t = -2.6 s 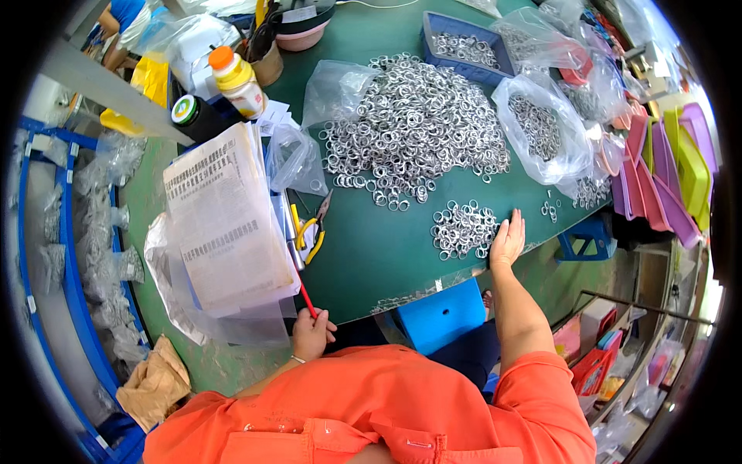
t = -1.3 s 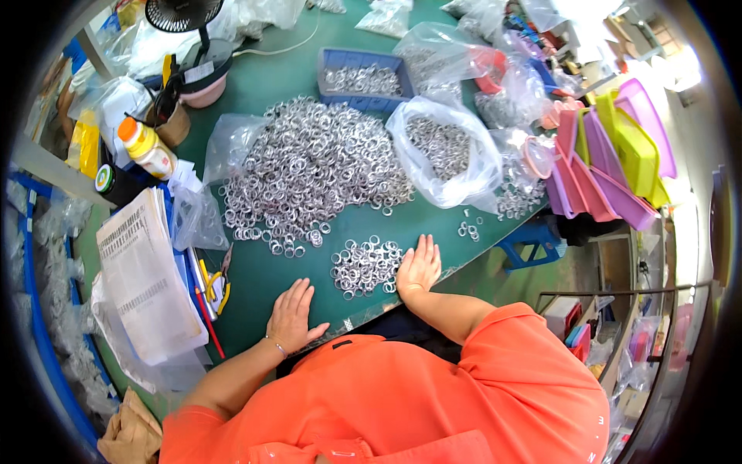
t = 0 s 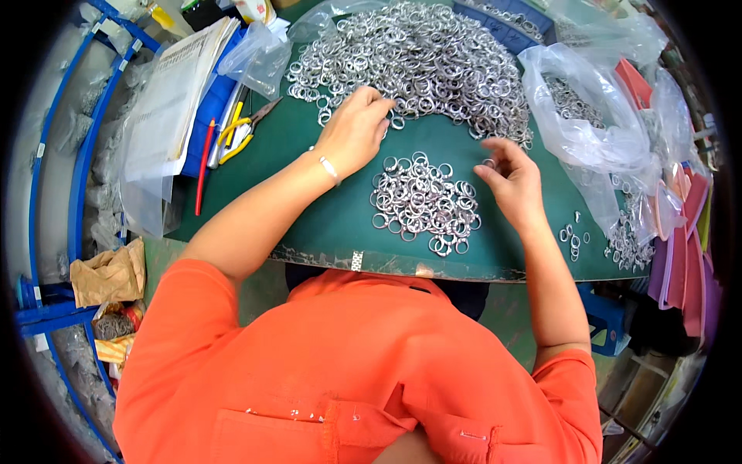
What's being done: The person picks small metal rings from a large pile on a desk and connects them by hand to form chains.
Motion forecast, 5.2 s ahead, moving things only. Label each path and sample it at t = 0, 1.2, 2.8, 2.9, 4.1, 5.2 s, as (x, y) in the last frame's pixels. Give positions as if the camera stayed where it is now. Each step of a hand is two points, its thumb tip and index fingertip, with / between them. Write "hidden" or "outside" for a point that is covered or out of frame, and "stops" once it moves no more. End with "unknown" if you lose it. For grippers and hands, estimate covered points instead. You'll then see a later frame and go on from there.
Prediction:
silver ring: (489, 164) (436, 169) (416, 148) (416, 147) (413, 143) (393, 151)
silver ring: hidden (388, 166) (374, 153) (375, 153) (373, 149) (383, 147)
left hand: (384, 121)/(388, 108) (376, 164)/(382, 158) (376, 149)/(375, 139) (376, 148)/(376, 140) (370, 148)/(369, 142) (383, 155)/(382, 123)
right hand: (478, 170)/(483, 158) (431, 164)/(427, 154) (412, 142)/(403, 146) (413, 144)/(404, 147) (415, 143)/(409, 139) (399, 156)/(392, 141)

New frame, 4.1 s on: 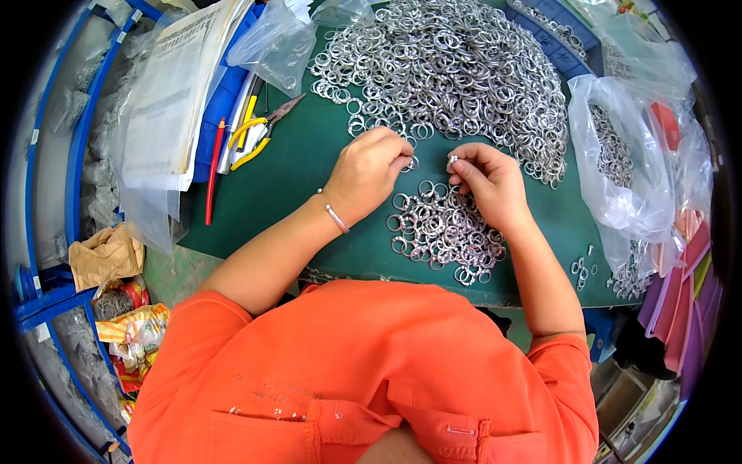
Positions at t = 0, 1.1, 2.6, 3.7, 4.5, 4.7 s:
silver ring: (452, 162) (437, 180) (423, 186) (443, 154) (430, 170) (647, 151)
silver ring: (409, 164) (427, 173) (418, 187) (406, 153) hidden hidden
left hand: (406, 161)/(406, 155) (424, 180)/(430, 148) (407, 187)/(411, 178) (393, 152)/(393, 147) (403, 161)/(407, 153) (364, 129)/(365, 122)
right hand: (454, 163)/(448, 157) (442, 185)/(438, 170) (424, 192)/(424, 177) (438, 151)/(430, 144) (447, 162)/(437, 147) (644, 153)/(644, 123)

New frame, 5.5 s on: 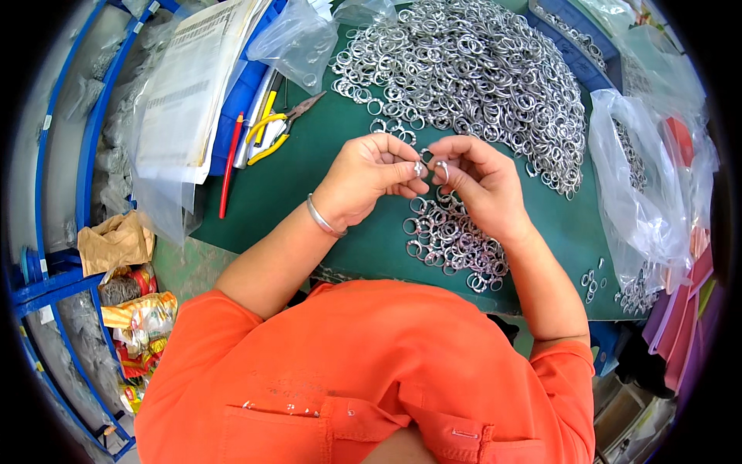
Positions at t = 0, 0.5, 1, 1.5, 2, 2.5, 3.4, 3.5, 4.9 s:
silver ring: (442, 172) (673, 180) hidden hidden hidden hidden hidden hidden hidden
silver ring: hidden hidden (413, 172) (425, 188) hidden hidden hidden hidden hidden
silver ring: hidden (433, 157) (427, 158) (438, 191) hidden hidden hidden hidden hidden
left hand: (414, 164)/(417, 158) (397, 154)/(400, 141) (411, 173)/(412, 169) (421, 183)/(424, 176) (394, 135)/(390, 120) (408, 154)/(402, 150) (425, 157)/(426, 144) (417, 149)/(418, 137) (439, 177)/(442, 165)
right hand: (441, 168)/(431, 152) (658, 155)/(660, 135) (442, 160)/(426, 147) (434, 188)/(424, 175) (668, 189)/(672, 163) (440, 151)/(435, 141) (538, 154)/(538, 140) (587, 157)/(591, 141) (449, 181)/(441, 168)

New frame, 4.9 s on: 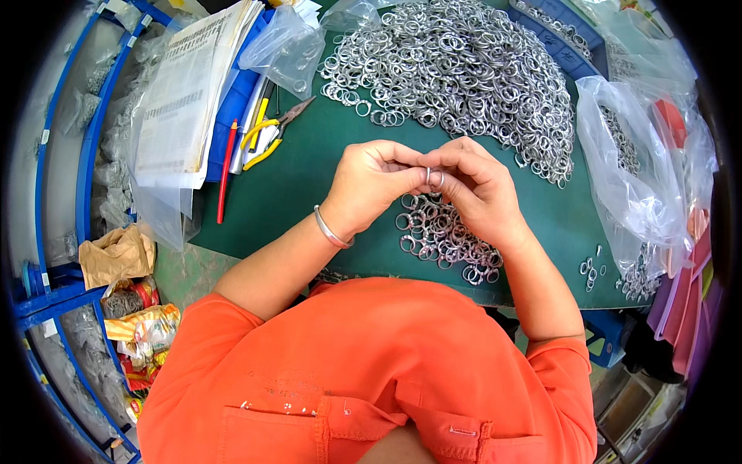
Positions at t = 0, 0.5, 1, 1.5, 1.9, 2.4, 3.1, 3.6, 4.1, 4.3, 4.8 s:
silver ring: (439, 181) (582, 144) hidden hidden hidden hidden hidden hidden hidden hidden hidden
silver ring: hidden hidden hidden hidden (396, 150) (408, 165) hidden hidden hidden hidden hidden
silver ring: hidden hidden hidden (425, 144) (417, 145) (419, 169) hidden hidden hidden hidden hidden
silver ring: hidden hidden hidden hidden hidden hidden (392, 142) (379, 153) (402, 178) (479, 153) hidden
left hand: (425, 172)/(428, 161) (389, 173)/(389, 155) (394, 169)/(395, 161) (382, 121)/(379, 105) (388, 160)/(386, 140) (406, 176)/(406, 143) (392, 152)/(396, 131) (377, 151)/(376, 145) (401, 170)/(401, 170) (395, 158)/(397, 151) (390, 134)/(389, 130)
right hand: (435, 175)/(426, 162) (573, 142)/(567, 111) (419, 171)/(420, 164) (650, 151)/(653, 129) (421, 152)/(426, 145) (421, 169)/(416, 159) (656, 159)/(654, 134) (417, 153)/(413, 141) (410, 177)/(394, 162) (506, 156)/(496, 135) (432, 173)/(427, 156)

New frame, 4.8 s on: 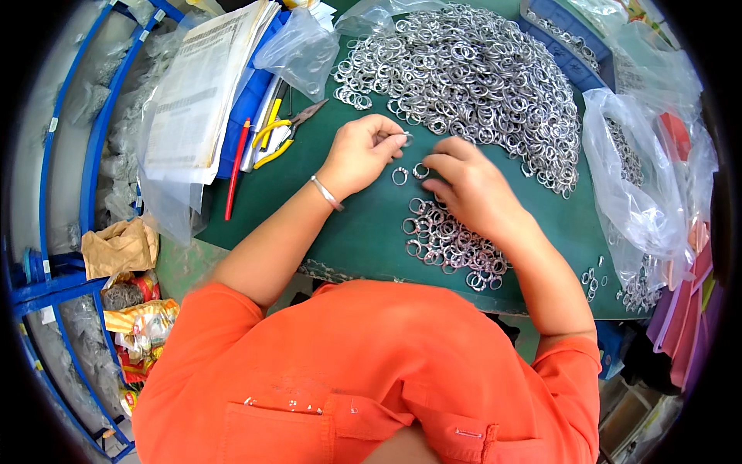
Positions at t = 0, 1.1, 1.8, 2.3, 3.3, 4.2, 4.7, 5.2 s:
small pile of silver rings: (454, 241) (480, 246) (460, 213) stops
left hand: (401, 140)/(401, 136) (455, 273)/(482, 238) (474, 258)/(480, 251) (490, 268)/(493, 261) (467, 300)/(479, 305) (473, 294)/(486, 296) (466, 296)/(486, 310) (464, 295)/(485, 308)
right hand: (441, 180)/(438, 163) (510, 253)/(513, 228) (536, 272)/(538, 265) (522, 272)/(527, 265) (478, 292)/(499, 275) (482, 278)/(496, 260) (509, 274)/(518, 267) (516, 247)/(525, 237)

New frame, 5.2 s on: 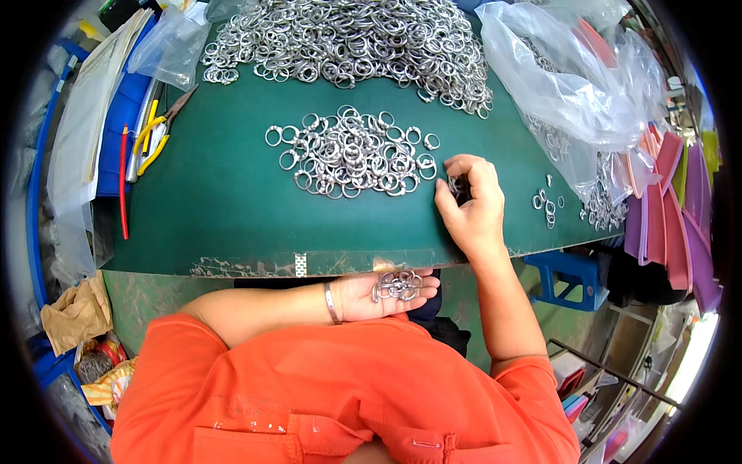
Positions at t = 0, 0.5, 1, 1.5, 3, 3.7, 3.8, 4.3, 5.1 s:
left hand: (398, 261)/(428, 269) (396, 257)/(421, 264) (396, 258)/(422, 270) (396, 259)/(421, 268) (395, 256)/(422, 266) (395, 250)/(420, 265) (393, 249)/(420, 263) (391, 248)/(420, 257) (550, 4)/(539, 17)
right hand: (439, 185)/(445, 170) (399, 280)/(404, 270) (437, 198)/(430, 177) (447, 207)/(438, 183) (420, 222)/(420, 194) (396, 230)/(399, 208) (384, 231)/(389, 210) (381, 282)/(383, 272) (604, 50)/(602, 46)

